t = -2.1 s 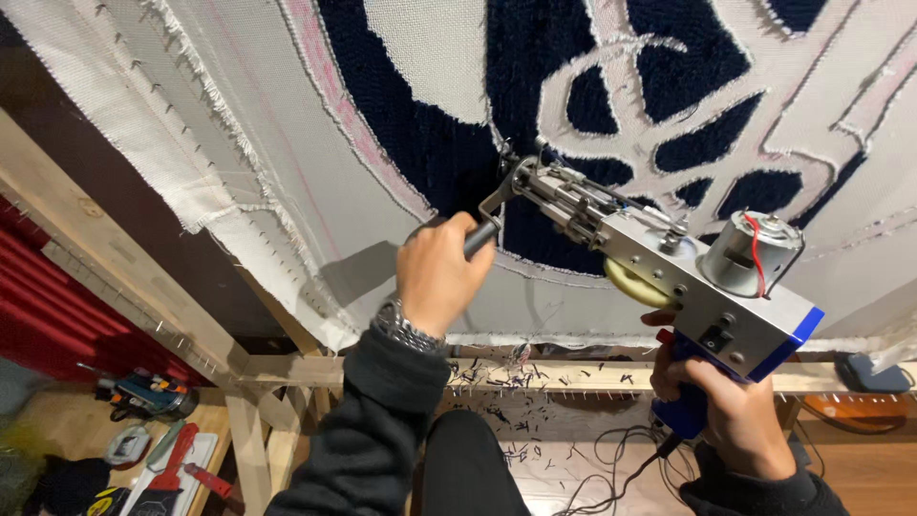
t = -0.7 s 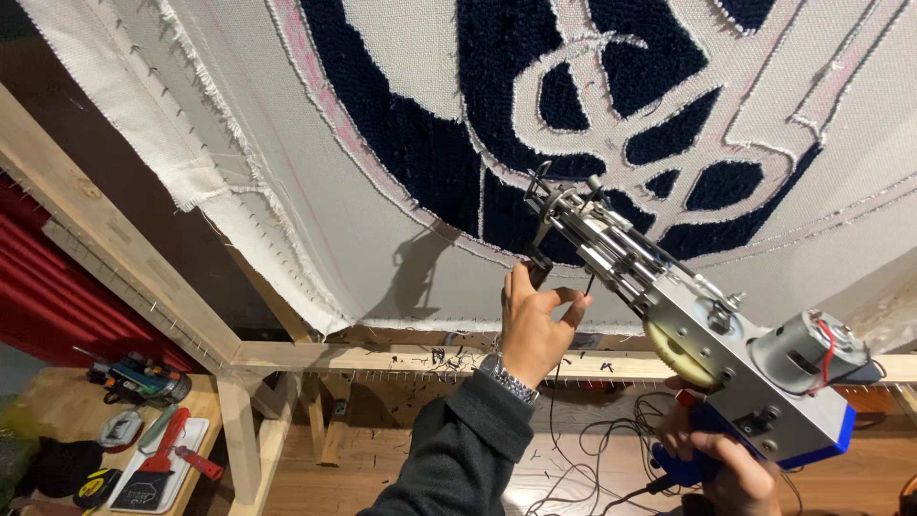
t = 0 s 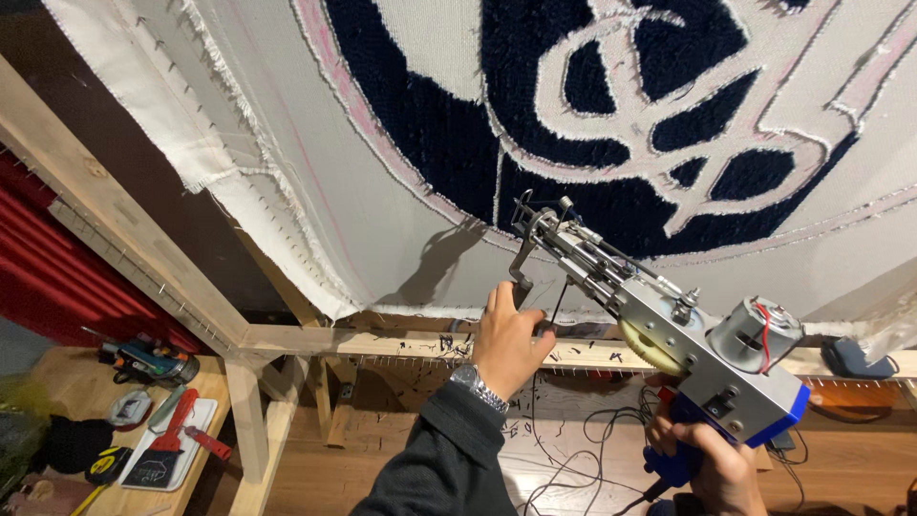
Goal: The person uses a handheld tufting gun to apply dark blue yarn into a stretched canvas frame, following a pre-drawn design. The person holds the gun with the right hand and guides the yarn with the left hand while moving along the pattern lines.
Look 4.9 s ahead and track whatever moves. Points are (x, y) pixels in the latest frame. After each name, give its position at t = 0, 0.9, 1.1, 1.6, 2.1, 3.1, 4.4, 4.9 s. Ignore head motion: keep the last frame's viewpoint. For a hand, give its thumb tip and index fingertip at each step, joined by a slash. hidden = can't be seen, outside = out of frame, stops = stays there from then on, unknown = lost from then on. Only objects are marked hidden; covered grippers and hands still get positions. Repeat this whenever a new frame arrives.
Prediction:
silver and blue tufting gun: (676, 333) (647, 353) (644, 356) (639, 359) (640, 361) (633, 362) (629, 352) (625, 341)
dark blue yarn strand: (557, 305) (548, 309) (539, 309) (536, 313) (538, 319) (535, 314) (537, 318) (531, 310)
left hand: (552, 337)/(539, 328) (556, 325)/(529, 310) (553, 312)/(538, 316) (549, 317)/(531, 321) (549, 324)/(521, 335) (544, 311)/(525, 341) (551, 328)/(520, 322) (549, 323)/(516, 318)
right hand: (678, 437)/(679, 434) (650, 448)/(629, 417) (648, 451)/(621, 413) (646, 456)/(619, 415) (645, 458)/(617, 415) (633, 459)/(608, 418) (636, 449)/(616, 407) (630, 439)/(610, 395)

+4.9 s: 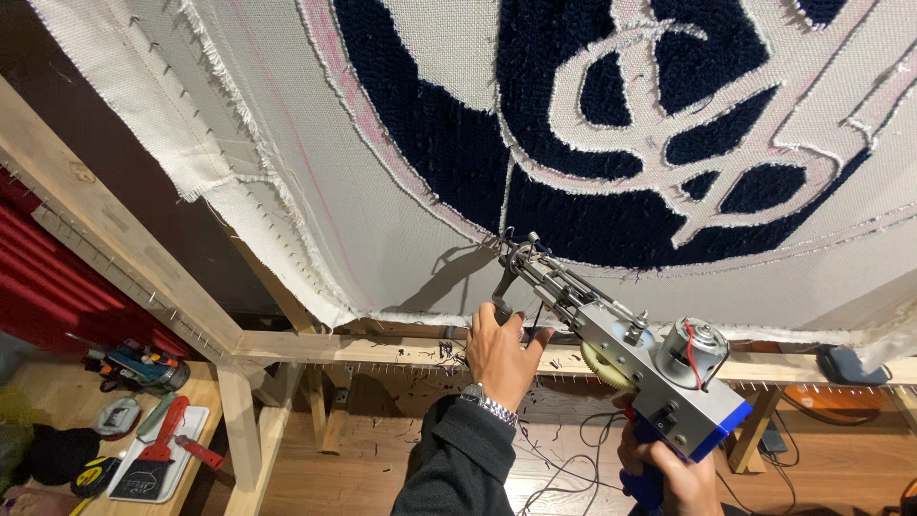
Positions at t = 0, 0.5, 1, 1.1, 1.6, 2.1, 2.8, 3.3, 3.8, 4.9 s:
silver and blue tufting gun: (633, 354) (633, 351) (625, 328) (619, 323) (611, 312) (619, 309) (634, 300) (638, 291) (666, 341) (659, 356)
dark blue yarn strand: (536, 321) (539, 318) (532, 314) (532, 313) (526, 310) (537, 307) (554, 296) (554, 289) (572, 324) (562, 338)
left hand: (555, 334)/(520, 329) (555, 331)/(521, 325) (510, 325)/(515, 311) (491, 312)/(492, 303) (483, 282)/(467, 280) (484, 282)/(467, 288) (487, 269)/(470, 276) (486, 260)/(469, 264) (540, 326)/(557, 296) (568, 345)/(567, 343)
right hand: (640, 456)/(618, 409) (640, 450)/(622, 408) (627, 428)/(615, 397) (621, 423)/(613, 393) (609, 390)/(607, 385) (619, 392)/(608, 379) (631, 392)/(620, 375) (634, 383)/(620, 361) (683, 472)/(675, 458) (671, 458)/(668, 447)

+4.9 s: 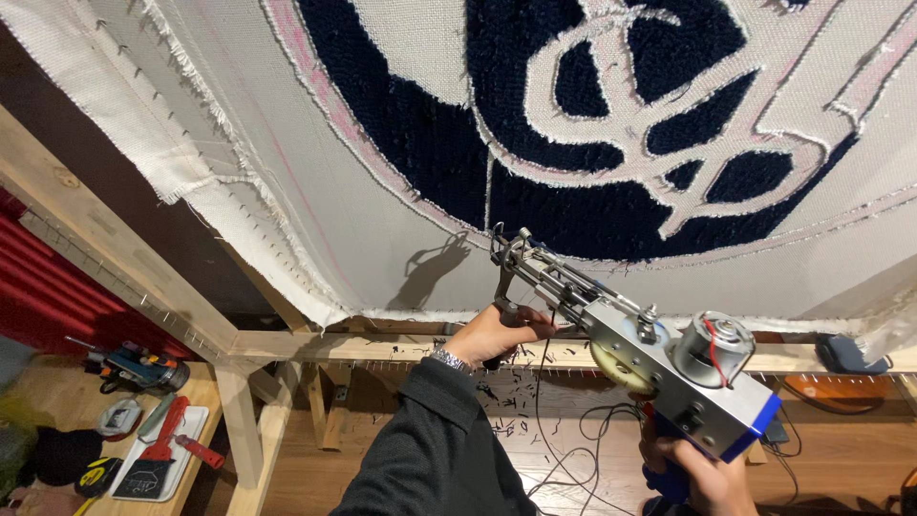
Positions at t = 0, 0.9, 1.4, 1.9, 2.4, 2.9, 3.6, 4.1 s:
silver and blue tufting gun: (648, 348) (635, 337) (633, 335) (634, 334) (631, 331) (633, 337) (640, 343) (634, 337)
left hand: (555, 339)/(554, 337) (537, 342)/(539, 346) stops
right hand: (661, 450)/(659, 439) (648, 436)/(627, 404) (649, 434)/(625, 396) (647, 432)/(622, 395) (643, 428)/(618, 390) (647, 437)/(627, 404) (652, 443)/(635, 417) (649, 436)/(628, 399)

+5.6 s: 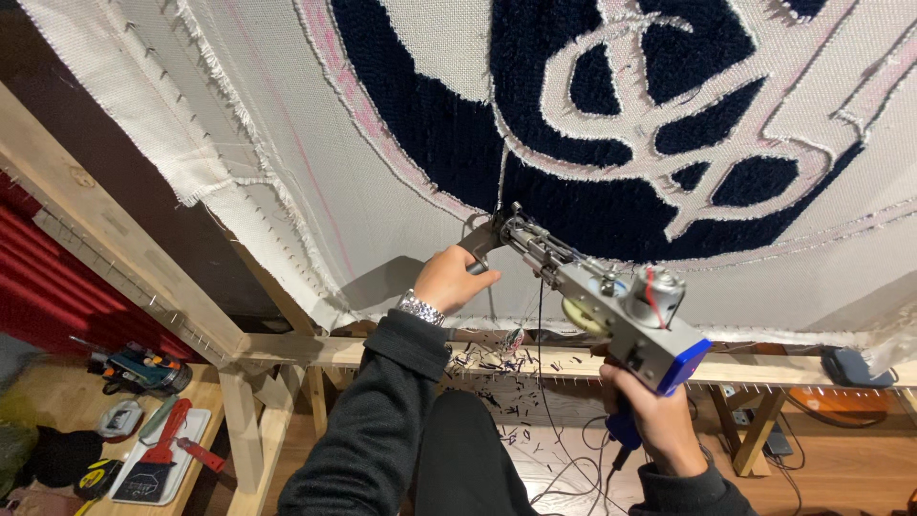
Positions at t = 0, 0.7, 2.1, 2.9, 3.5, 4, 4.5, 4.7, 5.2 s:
silver and blue tufting gun: (609, 308) (622, 301) (635, 269) (649, 258) (645, 242) (645, 244) (649, 241) (653, 241) (661, 238)
dark blue yarn strand: (540, 315) (546, 310) (562, 290) (553, 283) (555, 283) (583, 292) (538, 276) (535, 274) (551, 279)
left hand: (502, 281)/(469, 292) (501, 283)/(485, 304) (504, 247)/(475, 272) (507, 233)/(475, 259) (508, 227)/(472, 248) (503, 226)/(474, 252) (504, 225)/(474, 251) (505, 222)/(471, 246) (508, 212)/(471, 237)
right hand: (605, 378)/(614, 394) (627, 381)/(613, 373) (640, 359)/(628, 344) (650, 349)/(632, 315) (646, 334)/(623, 312) (648, 341)/(632, 323) (653, 338)/(638, 323) (656, 340)/(639, 323) (661, 339)/(641, 315)

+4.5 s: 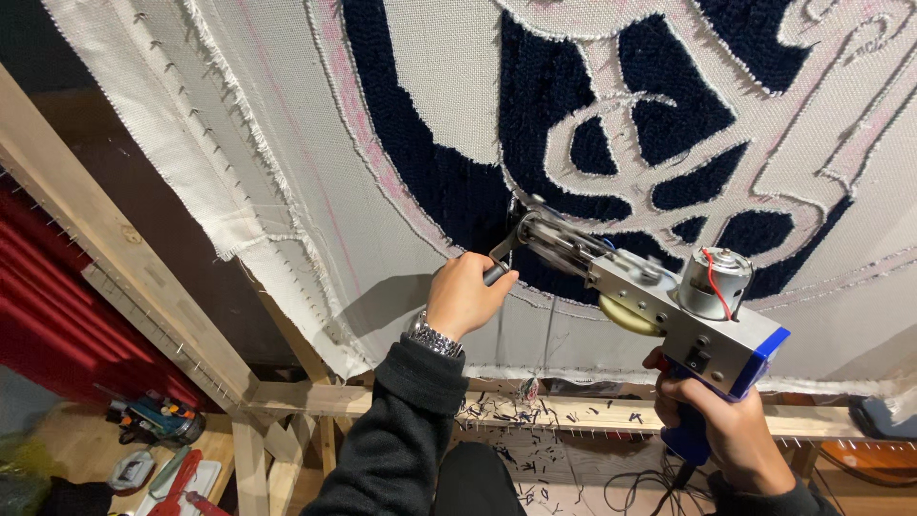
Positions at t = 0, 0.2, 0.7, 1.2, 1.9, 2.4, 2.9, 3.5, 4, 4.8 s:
silver and blue tufting gun: (656, 294) (660, 294) (667, 291) (694, 328) (715, 360) (687, 379) (656, 390) (653, 391) (632, 367) (628, 354)
dark blue yarn strand: (550, 327) (547, 325) (563, 330) (564, 338) (579, 350) (563, 364) (549, 370) (549, 368) (541, 364) (536, 360)
left hand: (517, 278)/(488, 304) (517, 276)/(485, 299) (520, 267)/(485, 290) (579, 325)/(592, 325) (580, 368)/(585, 373) (564, 375)/(583, 377) (553, 381)/(552, 381) (553, 379)/(552, 375) (538, 358)/(522, 359) (509, 335)/(490, 354)
right hand: (667, 390)/(651, 374) (670, 391)/(652, 374) (675, 390)/(654, 366) (703, 430)/(670, 376) (752, 484)/(746, 470) (715, 496)/(713, 489) (679, 500)/(682, 499) (673, 496)/(658, 481) (644, 466)/(634, 453) (629, 436)/(629, 444)

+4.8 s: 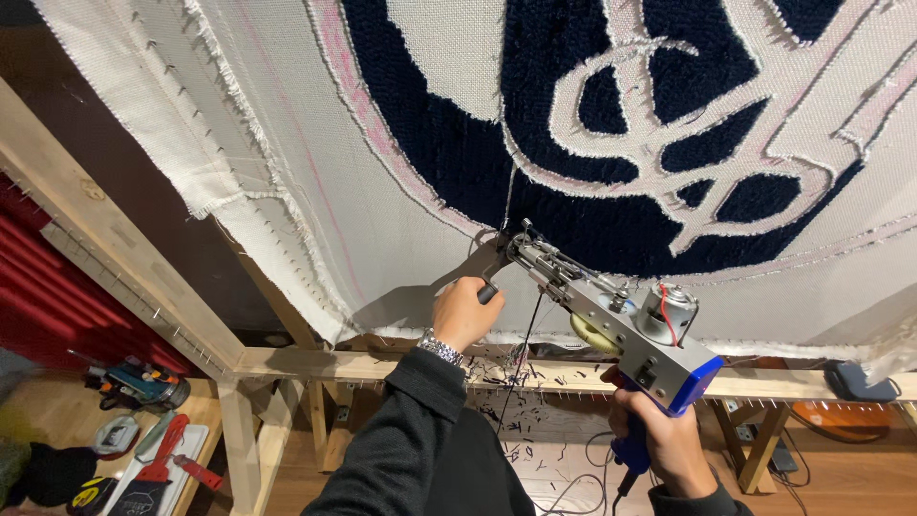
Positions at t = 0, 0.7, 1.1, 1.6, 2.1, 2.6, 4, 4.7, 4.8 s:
silver and blue tufting gun: (623, 318) (630, 309) (634, 299) (638, 293) (643, 287) (648, 280) (662, 259) (676, 278) (684, 292)
dark blue yarn strand: (530, 324) (534, 313) (557, 311) (558, 300) (545, 297) (554, 299) (572, 295) stops
left hand: (502, 299)/(483, 318) (503, 292)/(486, 312) (503, 279)/(482, 301) (503, 271)/(484, 292) (509, 269)/(490, 292) (509, 267)/(491, 289) (510, 235)/(491, 255) (555, 279)/(564, 249) (569, 289)/(587, 275)
right hand: (621, 397)/(621, 405) (634, 396)/(623, 385) (636, 387)/(622, 371) (640, 381)/(627, 367) (647, 376)/(635, 368) (652, 369)/(638, 358) (664, 358)/(649, 340) (685, 388)/(658, 348) (690, 404)/(692, 417)

